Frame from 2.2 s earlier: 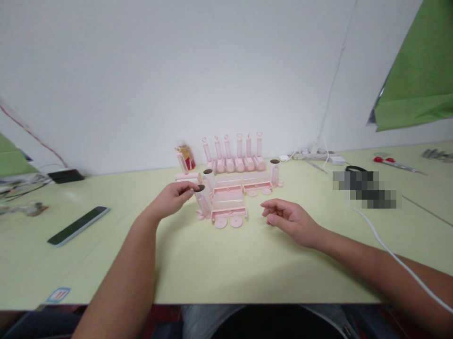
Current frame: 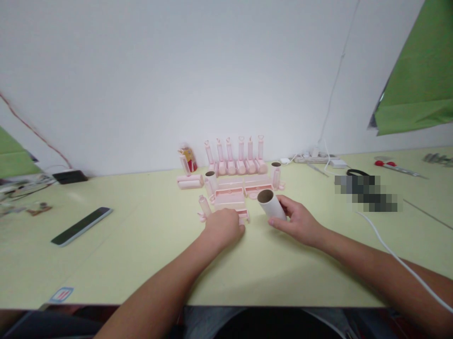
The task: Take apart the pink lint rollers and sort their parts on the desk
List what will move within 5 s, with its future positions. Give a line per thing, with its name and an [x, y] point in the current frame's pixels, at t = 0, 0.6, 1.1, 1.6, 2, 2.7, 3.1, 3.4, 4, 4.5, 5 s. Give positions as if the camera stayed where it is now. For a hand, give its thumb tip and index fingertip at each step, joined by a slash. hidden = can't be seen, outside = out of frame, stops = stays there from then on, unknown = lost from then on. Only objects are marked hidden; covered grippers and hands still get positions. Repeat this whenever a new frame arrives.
pink round end cap: hidden [246, 206] [252, 207] [254, 209] [255, 203] [266, 199] [267, 198] [267, 198] [269, 196] [272, 194] hidden
pink round end cap: [223, 223] [223, 223] [223, 223] [223, 223] [223, 223] [223, 223] [223, 223] [227, 224] [226, 226] [234, 229] [248, 214]
left hand: [242, 224]/[233, 224] [248, 210]/[245, 210] [254, 214]/[253, 208] [255, 216]/[255, 210] [255, 215]/[250, 194] [263, 230]/[265, 201] [237, 212]/[236, 214] [224, 226]/[218, 229] [224, 230]/[219, 230] [233, 232]/[228, 231] [250, 218]/[247, 218]
right hand: [270, 221]/[266, 203] [273, 224]/[261, 207] [273, 228]/[260, 209] [272, 229]/[259, 210] [271, 225]/[262, 207] [270, 221]/[265, 207] [270, 218]/[266, 206] [270, 218]/[267, 206] [271, 216]/[270, 207] [271, 212]/[273, 209] [278, 209]/[282, 196]

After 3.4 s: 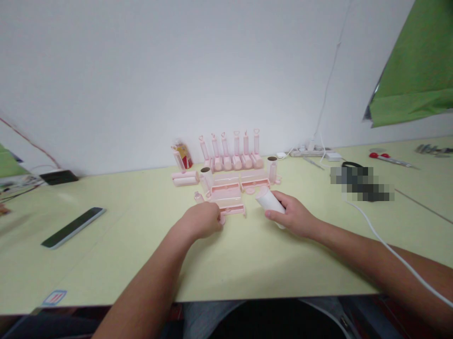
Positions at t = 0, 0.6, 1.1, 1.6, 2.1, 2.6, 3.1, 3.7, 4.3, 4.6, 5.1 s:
white adhesive paper roll: [272, 204] [273, 206] [274, 207] [269, 201] [270, 202] [268, 202] [266, 208] [268, 196] [269, 197] [268, 197] [268, 203]
pink round end cap: [222, 220] [222, 223] [230, 225] [243, 209] [247, 201] [247, 201] [247, 203] [250, 188] [251, 188] [250, 189] [250, 206]
pink lint roller housing: [229, 210] [229, 210] [229, 210] [229, 210] [229, 210] [229, 210] [229, 210] [229, 210] [229, 210] [231, 216] [230, 233]
left hand: [219, 223]/[214, 226] [220, 227]/[214, 226] [228, 228]/[224, 227] [246, 214]/[243, 213] [248, 208]/[248, 198] [247, 209]/[247, 197] [246, 209]/[248, 198] [248, 208]/[241, 180] [234, 201]/[239, 195] [234, 214]/[229, 212] [243, 213]/[235, 218]
right hand: [266, 213]/[263, 201] [266, 211]/[265, 202] [267, 206]/[269, 203] [274, 203]/[277, 191] [279, 203]/[281, 196] [275, 203]/[273, 195] [268, 215]/[259, 207] [272, 200]/[265, 196] [273, 199]/[266, 196] [274, 197]/[271, 196] [275, 200]/[272, 193]

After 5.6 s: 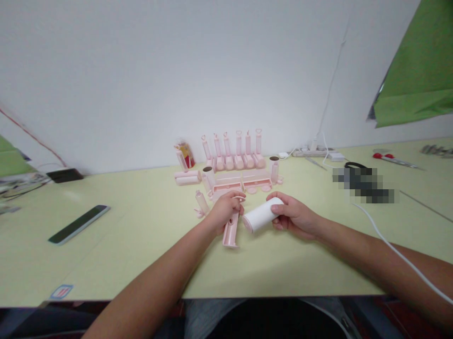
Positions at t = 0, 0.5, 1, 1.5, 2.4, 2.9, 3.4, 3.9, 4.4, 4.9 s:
white adhesive paper roll: [263, 215] [260, 228] [261, 224] [265, 224] [269, 210] [271, 211] [271, 211] [267, 202] stops
pink round end cap: [247, 224] [251, 246] hidden hidden hidden hidden hidden hidden hidden hidden
pink lint roller housing: [231, 225] [240, 230] [248, 232] [253, 213] [253, 208] [254, 212] [253, 212] [249, 199] stops
left hand: [240, 211]/[246, 198] [251, 203]/[249, 202] [252, 204]/[249, 199] [256, 214]/[258, 202] [266, 216]/[261, 207] [267, 219]/[259, 212] [266, 219]/[255, 215] [255, 201]/[255, 198] [259, 209]/[255, 191] [259, 208]/[255, 190]
right hand: [270, 209]/[270, 202] [264, 218]/[257, 208] [268, 203]/[258, 204] [272, 204]/[252, 216] [263, 229]/[261, 202] [263, 231]/[260, 205] [264, 231]/[261, 204] [264, 215]/[264, 199] [265, 216]/[264, 201] [264, 215]/[264, 203]

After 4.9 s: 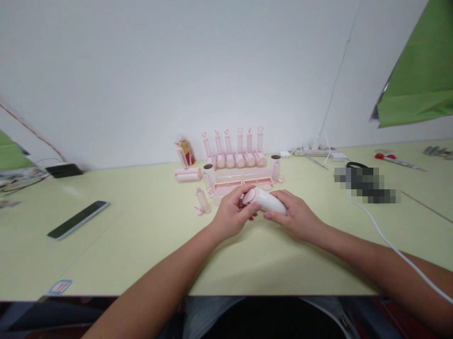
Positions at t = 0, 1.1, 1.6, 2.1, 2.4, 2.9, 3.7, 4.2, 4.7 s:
white adhesive paper roll: [270, 202] [274, 198] [282, 193] [284, 197] [282, 203] [279, 203] hidden hidden hidden
pink lint roller housing: [251, 197] [268, 202] [273, 195] [274, 201] [272, 205] [270, 208] [277, 202] hidden hidden
translucent pink handle tube: [204, 201] [204, 201] [221, 199] [257, 208] [253, 209] [251, 211] [262, 207] [261, 215] [267, 210]
left hand: [261, 206]/[256, 188] [208, 182]/[204, 182] [227, 199]/[228, 197] [266, 215]/[267, 213] [262, 215]/[263, 211] [261, 217]/[259, 218] [262, 217]/[260, 204] [267, 224]/[270, 203] [203, 217]/[201, 210]
right hand: [265, 214]/[265, 201] [272, 197]/[276, 206] [280, 189]/[271, 200] [279, 202]/[271, 205] [274, 215]/[268, 200] [268, 216]/[266, 196] [270, 215]/[263, 189] [264, 222]/[260, 217] [268, 218]/[263, 212]

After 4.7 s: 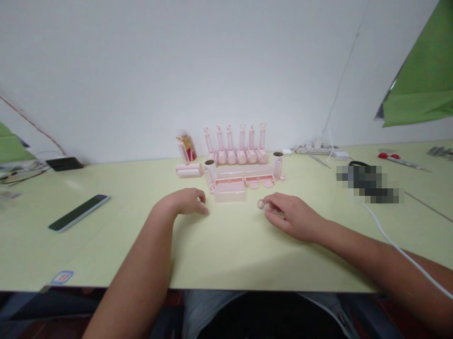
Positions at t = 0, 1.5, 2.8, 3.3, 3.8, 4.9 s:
pink lint roller housing: hidden [305, 207] [327, 246] [284, 227] [274, 199] [270, 197]
translucent pink handle tube: [270, 207] [270, 217] [279, 217] [287, 199] [299, 189] [296, 187]
pink handle cap with hanging loop: [202, 204] [256, 216] [268, 215] [288, 175] [334, 176] [328, 176]
clear lint roller cover: [230, 195] hidden hidden [237, 193] [243, 196] [248, 198]
left hand: [204, 213]/[202, 205] [265, 221]/[259, 225] [267, 224]/[270, 210] [238, 202]/[237, 187] [246, 186]/[247, 187] [251, 189]/[255, 191]
right hand: [270, 215]/[265, 209] [270, 224]/[271, 225] [275, 223]/[281, 227] [281, 194]/[282, 194] [302, 188]/[298, 184] [299, 186]/[295, 181]

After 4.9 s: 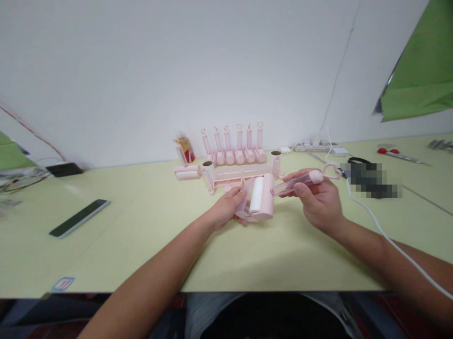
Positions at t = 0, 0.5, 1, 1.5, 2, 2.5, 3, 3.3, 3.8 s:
white adhesive paper roll: [257, 194] [256, 194] [253, 190] [252, 188] [251, 190] [251, 199] [252, 219] [252, 232] [184, 196]
pink lint roller housing: [267, 197] [265, 196] [263, 190] [262, 188] [262, 190] [262, 199] [271, 222] [252, 223] [183, 190]
translucent pink handle tube: [292, 186] [290, 186] [285, 188] [287, 187] [285, 189] [283, 194] [279, 200] [246, 207] [171, 174]
pink handle cap with hanging loop: [323, 174] [320, 177] [317, 186] [321, 187] [317, 189] [313, 192] [287, 184] [244, 188] [163, 161]
clear lint roller cover: [245, 199] [246, 199] [244, 192] [243, 190] [245, 191] [250, 199] [272, 229] [252, 235] [184, 198]
left hand: [249, 190]/[253, 191] [249, 190]/[253, 190] [248, 189]/[247, 183] [245, 187]/[247, 180] [248, 189]/[250, 179] [253, 193]/[258, 194] [278, 242]/[274, 210] [237, 239]/[246, 224] [171, 200]/[178, 188]
right hand: [296, 185]/[292, 180] [293, 187]/[288, 182] [292, 194]/[287, 184] [295, 196]/[292, 183] [292, 197]/[289, 185] [281, 203]/[275, 194] [272, 209]/[275, 201] [280, 201]/[276, 195] [278, 200]/[274, 198]

